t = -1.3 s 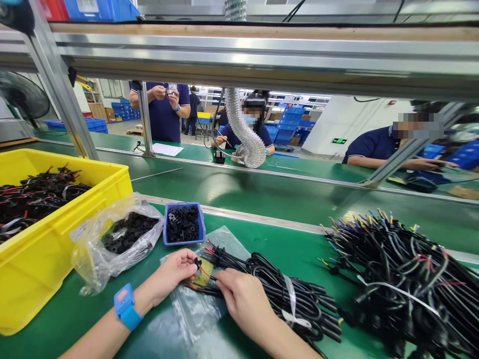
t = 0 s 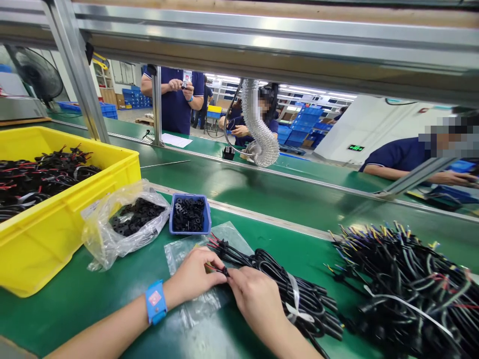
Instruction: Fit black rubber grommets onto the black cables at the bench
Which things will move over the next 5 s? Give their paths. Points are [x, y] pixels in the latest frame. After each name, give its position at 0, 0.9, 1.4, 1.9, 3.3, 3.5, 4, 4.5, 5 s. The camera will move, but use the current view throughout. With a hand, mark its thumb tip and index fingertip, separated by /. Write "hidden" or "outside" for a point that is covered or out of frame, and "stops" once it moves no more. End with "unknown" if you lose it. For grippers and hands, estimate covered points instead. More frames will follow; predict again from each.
black rubber grommet: hidden hidden hidden hidden [197, 254] [203, 264] [216, 281] [219, 275] [218, 269]
left hand: [223, 279]/[225, 274] [218, 262]/[221, 251] [194, 225]/[193, 227] [191, 232]/[198, 228] [201, 256]/[197, 251] [205, 269]/[203, 260] [214, 279]/[218, 286] [214, 276]/[218, 272] [200, 264]/[210, 250]
right hand: [232, 274]/[231, 285] [237, 266]/[236, 278] [223, 279]/[222, 284] [227, 281]/[218, 282] [227, 278]/[216, 276] [225, 275]/[217, 275] [221, 281]/[226, 298] [225, 275]/[223, 289] [224, 273]/[218, 280]

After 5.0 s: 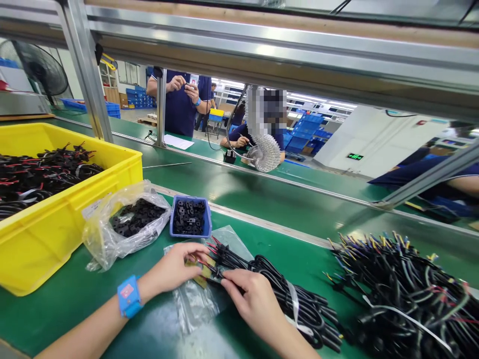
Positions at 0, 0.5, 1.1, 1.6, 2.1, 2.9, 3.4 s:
black rubber grommet: hidden hidden [182, 256] [181, 253] [193, 270] [200, 257] [215, 273]
left hand: [200, 267]/[210, 254] [194, 224]/[195, 229] [177, 255]/[185, 261] [181, 257]/[185, 261] [192, 268]/[198, 273] [205, 262]/[200, 255] [211, 276]/[213, 272]
right hand: [224, 277]/[218, 284] [231, 267]/[229, 264] [231, 289]/[219, 279] [229, 282]/[218, 282] [226, 279]/[217, 284] [227, 276]/[218, 278] [228, 280]/[221, 287]

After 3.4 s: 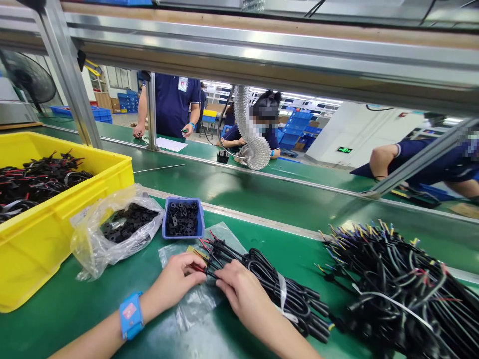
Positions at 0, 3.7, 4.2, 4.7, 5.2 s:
tied bundle of black cables: hidden [387, 329] [432, 346] [258, 335] [242, 301]
right hand: [220, 278]/[214, 286] [376, 293]/[427, 278] outside/[432, 310] [239, 300]/[222, 301] [213, 259]/[211, 265]

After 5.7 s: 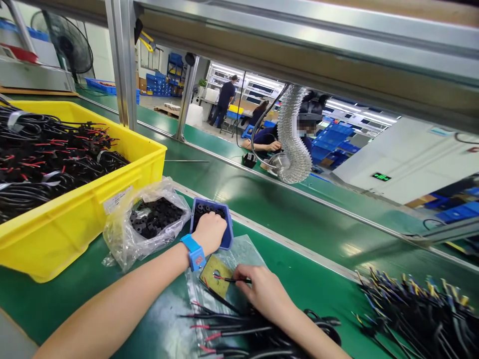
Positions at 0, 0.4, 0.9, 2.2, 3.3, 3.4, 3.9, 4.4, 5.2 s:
tied bundle of black cables: [269, 336] [275, 340] [289, 356] [297, 350] [294, 352] [291, 350] [290, 354] [284, 355] [292, 352]
black rubber grommet: hidden hidden [193, 268] [223, 262] [238, 281] [239, 280] [240, 284] [232, 309] hidden
left hand: [217, 229]/[220, 231] [209, 242]/[217, 249] [195, 270]/[197, 267] [231, 270]/[223, 259] [236, 284]/[242, 282] [237, 285]/[241, 282] [240, 292]/[241, 286] [214, 231]/[218, 231] [216, 234]/[215, 239]
right hand: [243, 282]/[235, 284] [239, 278]/[236, 288] [242, 279]/[239, 289] [246, 283]/[236, 291] [244, 283]/[249, 306] [245, 286]/[247, 306] [242, 285]/[237, 298] outside/[275, 318] [260, 290]/[252, 297]

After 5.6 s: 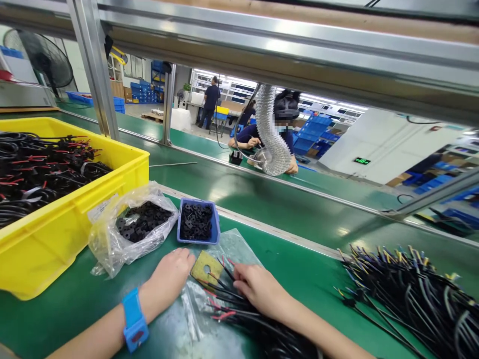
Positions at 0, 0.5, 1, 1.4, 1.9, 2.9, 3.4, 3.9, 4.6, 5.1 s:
tied bundle of black cables: [271, 327] [275, 341] [277, 339] [278, 337] [281, 340] [285, 344] [286, 347] [283, 343] [281, 335] [280, 344]
black rubber grommet: hidden hidden [200, 272] [206, 258] [210, 260] [224, 269] [229, 276] [229, 276] [234, 264] [226, 267]
left hand: [183, 265]/[188, 271] [185, 261]/[192, 265] [200, 270]/[203, 276] [212, 259]/[205, 255] [216, 265]/[210, 259] [224, 274]/[222, 270] [232, 280]/[231, 279] [233, 279]/[231, 280] [202, 231]/[202, 234] [202, 227]/[202, 232]
right hand: [239, 283]/[236, 288] [232, 281]/[224, 279] [230, 276]/[228, 284] [226, 275]/[221, 278] [226, 279]/[221, 286] [231, 279]/[234, 295] [231, 280]/[237, 301] [230, 279]/[238, 296] [238, 267]/[243, 280] [230, 305]/[227, 310]

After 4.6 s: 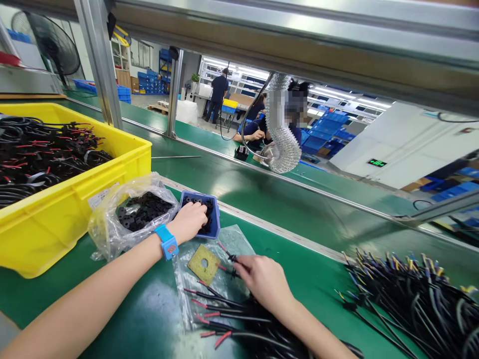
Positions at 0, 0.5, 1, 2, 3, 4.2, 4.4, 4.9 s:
tied bundle of black cables: [275, 331] [275, 340] [274, 337] [282, 346] [282, 337] [281, 343] [280, 343] [282, 348]
black rubber grommet: hidden hidden hidden [200, 260] [207, 262] [223, 282] stops
left hand: [202, 224]/[202, 227] [202, 220]/[201, 226] [202, 221]/[207, 225] [202, 266]/[203, 260] [205, 268]/[210, 264] [226, 283]/[222, 281] [227, 284]/[220, 284] [224, 293]/[224, 281]
right hand: [237, 261]/[240, 274] [225, 298]/[223, 303] [230, 284]/[221, 275] [224, 282]/[221, 279] [226, 280]/[220, 288] [225, 286]/[238, 306] [224, 285]/[229, 303] [227, 284]/[229, 296]

